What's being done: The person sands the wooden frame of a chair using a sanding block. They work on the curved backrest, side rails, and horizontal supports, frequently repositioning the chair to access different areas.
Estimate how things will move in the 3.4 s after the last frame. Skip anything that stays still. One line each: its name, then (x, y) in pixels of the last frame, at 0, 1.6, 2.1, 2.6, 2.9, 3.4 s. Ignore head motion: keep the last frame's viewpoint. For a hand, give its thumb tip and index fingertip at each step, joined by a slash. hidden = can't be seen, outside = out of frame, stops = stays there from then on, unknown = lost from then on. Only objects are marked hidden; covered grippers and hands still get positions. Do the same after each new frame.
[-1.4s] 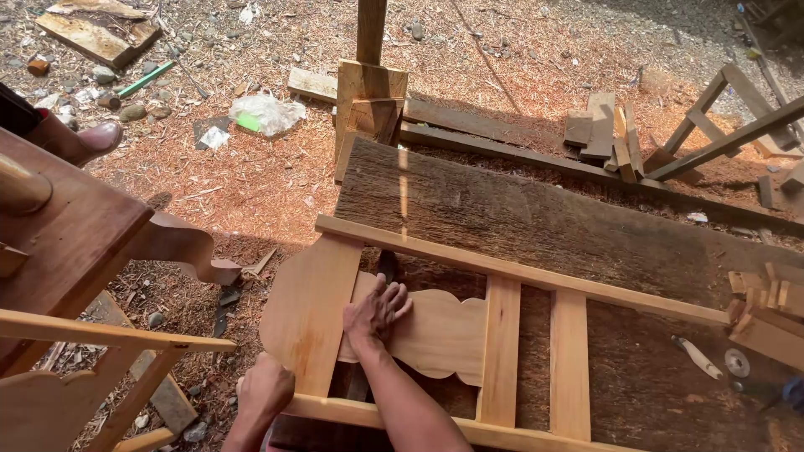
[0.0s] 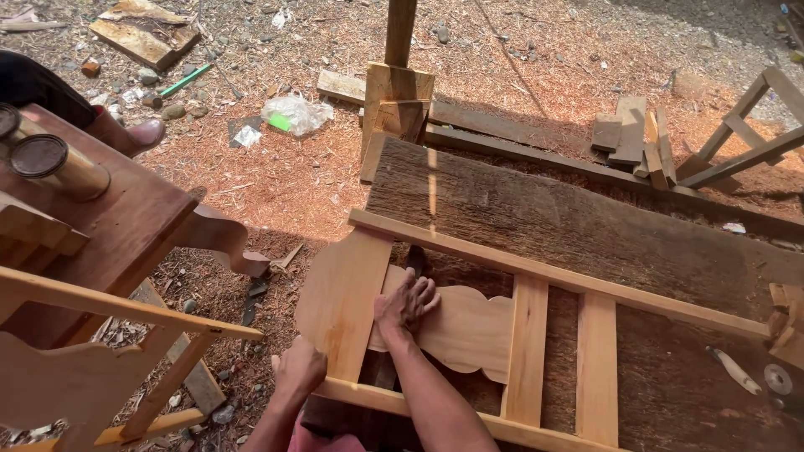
folded dark gray sandpaper: hidden hidden (375, 408) outside outside (485, 329)
left hand: (312, 352)/(315, 359) (261, 282)/(268, 280) (372, 426)/(387, 411) outside outside/(425, 424) (372, 318)/(353, 274)

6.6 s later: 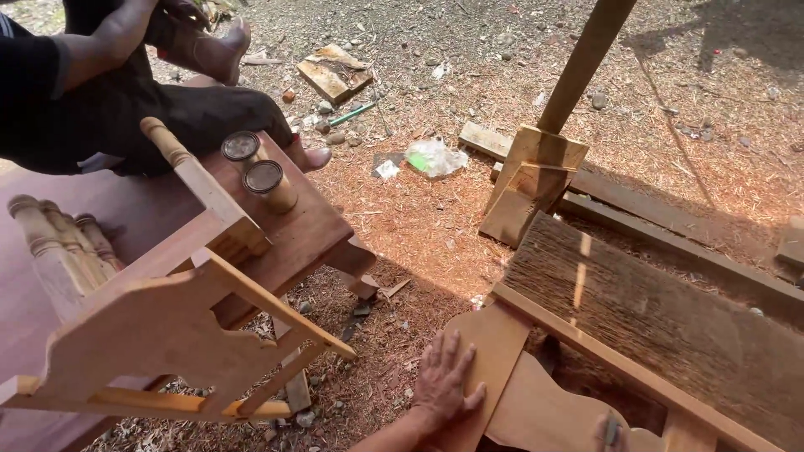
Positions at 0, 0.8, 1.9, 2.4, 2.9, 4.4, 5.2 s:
folded dark gray sandpaper: (612, 429) (573, 411) (529, 390) (530, 379) (520, 379) (595, 424) (547, 418)
right hand: (601, 440)/(586, 412) (524, 430)/(574, 401) (507, 441)/(541, 386) (500, 427)/(536, 376) (486, 396)/(532, 375) outside/(604, 416) outside/(551, 412)

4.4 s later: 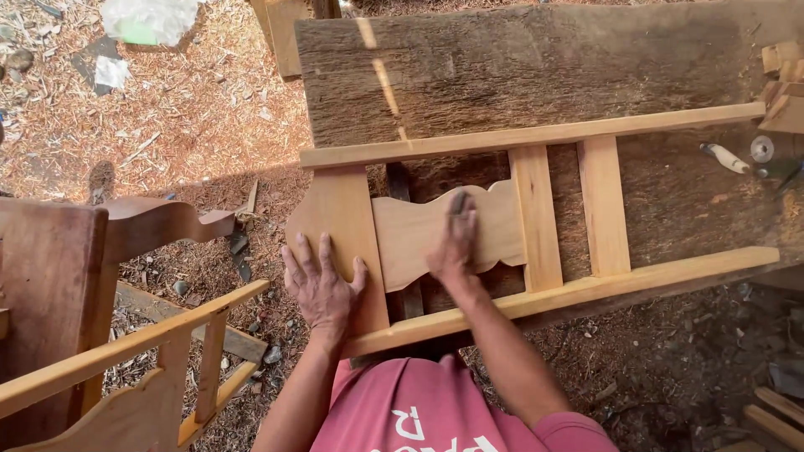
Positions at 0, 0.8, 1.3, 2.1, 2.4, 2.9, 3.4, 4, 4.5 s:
folded dark gray sandpaper: (459, 203) (423, 229) (381, 217) (373, 198) (387, 258) (389, 264) (385, 249) (379, 213) (383, 230)
right hand: (447, 246)/(461, 193) (432, 278)/(422, 223) (385, 279)/(373, 214) (360, 266)/(370, 198) (394, 309)/(378, 252) (393, 316)/(379, 256) (388, 300)/(377, 243) (368, 278)/(371, 210) (382, 291)/(374, 227)

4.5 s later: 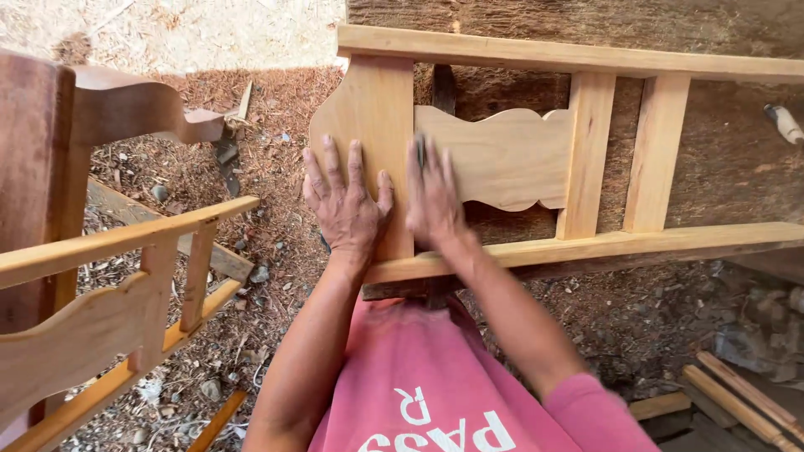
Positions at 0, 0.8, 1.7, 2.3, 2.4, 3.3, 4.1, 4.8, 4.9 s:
folded dark gray sandpaper: (421, 149) (421, 128) (554, 202) (556, 190) (555, 188) (572, 138) (562, 170) (562, 126) (567, 117)
left hand: (380, 174)/(356, 140) (382, 177)/(357, 141) (380, 176)/(356, 144) (386, 186)/(359, 159) (390, 189)/(361, 165) (393, 189)/(365, 164) (392, 184)/(358, 160) stops
right hand: (408, 219)/(412, 144) (409, 202)/(414, 126) (524, 250)/(542, 194) (542, 242)/(552, 183) (542, 240)/(551, 182) (558, 190)/(567, 133) (551, 215)/(560, 161) (545, 185)/(558, 121) (544, 178)/(561, 114)

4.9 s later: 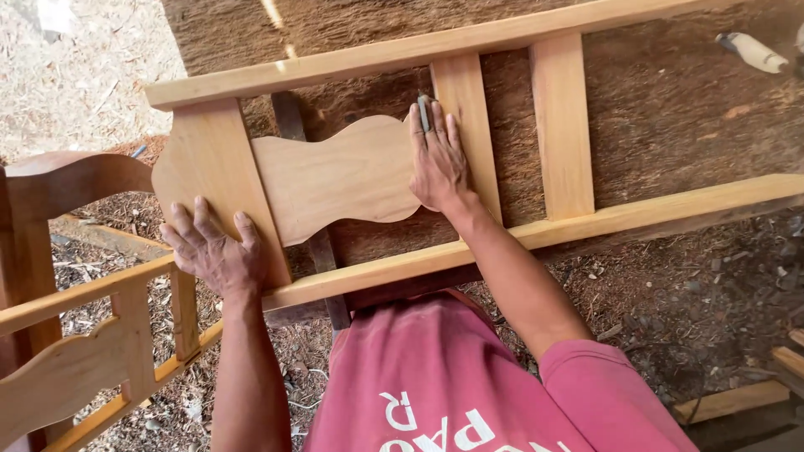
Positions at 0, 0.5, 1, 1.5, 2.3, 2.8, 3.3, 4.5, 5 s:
folded dark gray sandpaper: (425, 113) (350, 207) (365, 214) (426, 205) (424, 215) (397, 214) (333, 234) (394, 215) (307, 225)
left hand: (241, 220)/(201, 204) (242, 203)/(199, 171) (231, 185)/(199, 141) (229, 184)/(198, 142) (228, 126)/(217, 74) (225, 125)/(215, 73) (333, 242)/(352, 211) (371, 220)/(399, 229) (283, 227)/(318, 239)
right hand: (424, 180)/(415, 112) (333, 253)/(342, 197) (314, 241)/(358, 200) (363, 227)/(424, 194) (366, 224)/(421, 202) (362, 234)/(395, 202) (332, 261)/(350, 226) (377, 272)/(430, 268) (381, 270)/(432, 275)

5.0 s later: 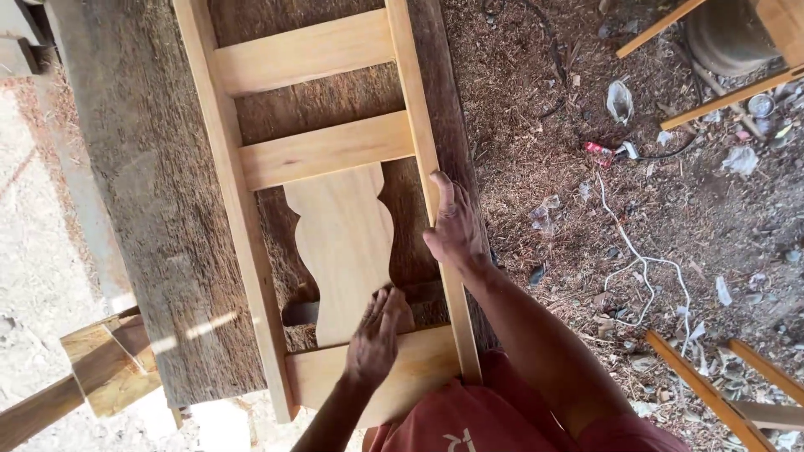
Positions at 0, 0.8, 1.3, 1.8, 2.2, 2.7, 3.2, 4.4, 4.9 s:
folded dark gray sandpaper: (383, 296) (373, 193) (383, 259) (383, 256) (365, 199) (343, 312) (310, 222) (331, 242) (335, 245)
left hand: (384, 318)/(396, 287) (381, 219)/(380, 192) (385, 279)/(396, 253) (387, 276)/(389, 248) (379, 219)/(381, 198) (349, 333)/(354, 317) (318, 251)/(323, 222) (333, 272)/(341, 242) (367, 284)/(351, 269)

